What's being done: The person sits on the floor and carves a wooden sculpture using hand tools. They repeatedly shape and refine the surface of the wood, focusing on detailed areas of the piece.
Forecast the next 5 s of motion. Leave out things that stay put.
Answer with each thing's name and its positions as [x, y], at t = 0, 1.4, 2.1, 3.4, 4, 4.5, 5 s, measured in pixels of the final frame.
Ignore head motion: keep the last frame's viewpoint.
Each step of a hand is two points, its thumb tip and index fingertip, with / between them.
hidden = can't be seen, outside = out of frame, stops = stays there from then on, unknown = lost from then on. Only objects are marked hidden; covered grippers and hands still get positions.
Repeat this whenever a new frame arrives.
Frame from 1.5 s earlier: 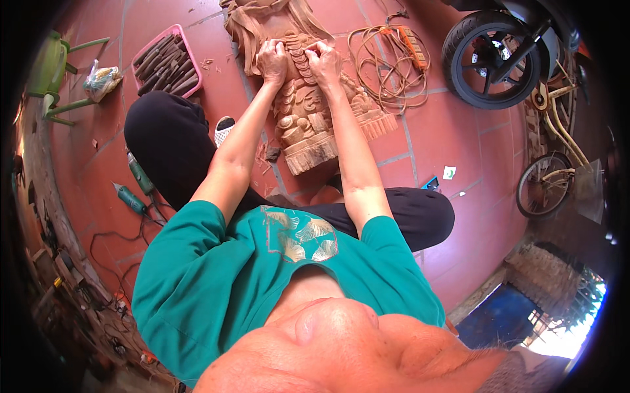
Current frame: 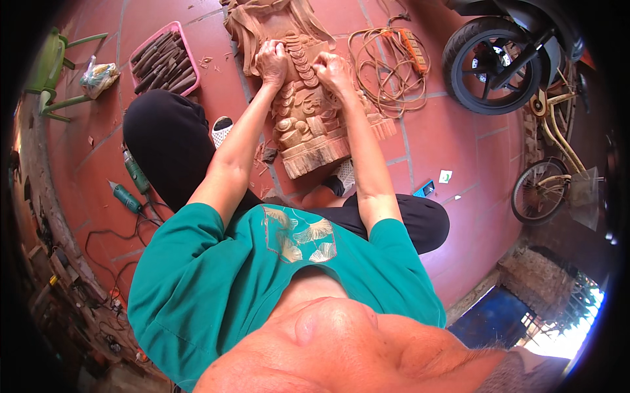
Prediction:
small piece of sandpaper: [316, 63] [315, 55] [312, 49] [349, 78] [342, 79] [340, 84] [333, 81]
right hand: [313, 64]/[314, 62] [314, 54]/[315, 53] [311, 51]/[312, 48] [348, 79]/[348, 78] [341, 81]/[340, 79] [338, 87]/[340, 83] [330, 87]/[332, 86]

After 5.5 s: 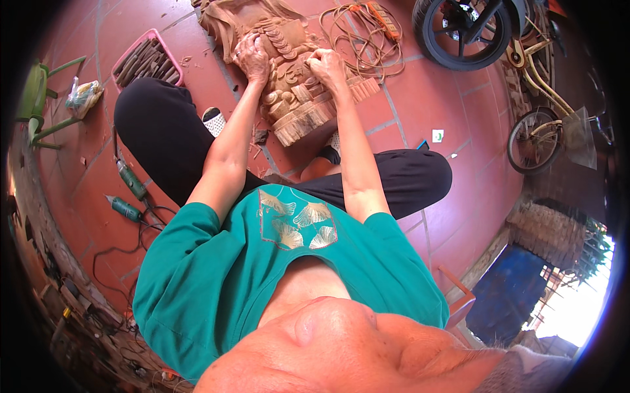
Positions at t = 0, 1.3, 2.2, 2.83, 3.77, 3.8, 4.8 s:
right hand: [308, 58]/[310, 59] [309, 55]/[311, 54] [313, 61]/[315, 61] [306, 61]/[311, 61] [318, 70]/[321, 70] [323, 73]/[325, 72] [303, 65]/[308, 64]

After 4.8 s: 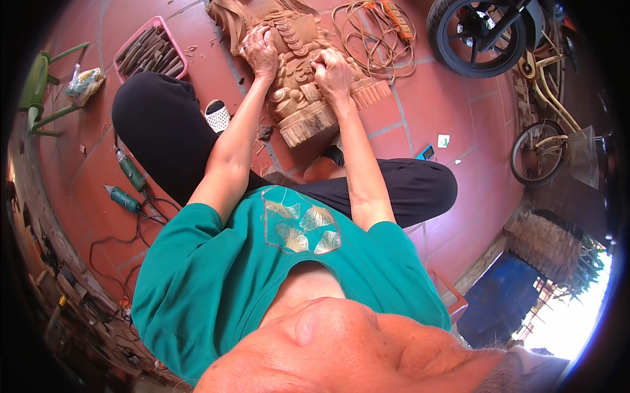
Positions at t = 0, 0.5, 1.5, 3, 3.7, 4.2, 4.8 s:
small piece of sandpaper: [315, 62] [314, 59] [277, 38] outside outside outside outside
left hand: [269, 32]/[267, 26] [271, 31]/[269, 26] [281, 41]/[275, 37] outside outside stops
right hand: [313, 62]/[318, 61] [313, 59]/[318, 59] [278, 34]/[270, 28] [282, 15]/[287, 17] [287, 18]/[290, 19] stops

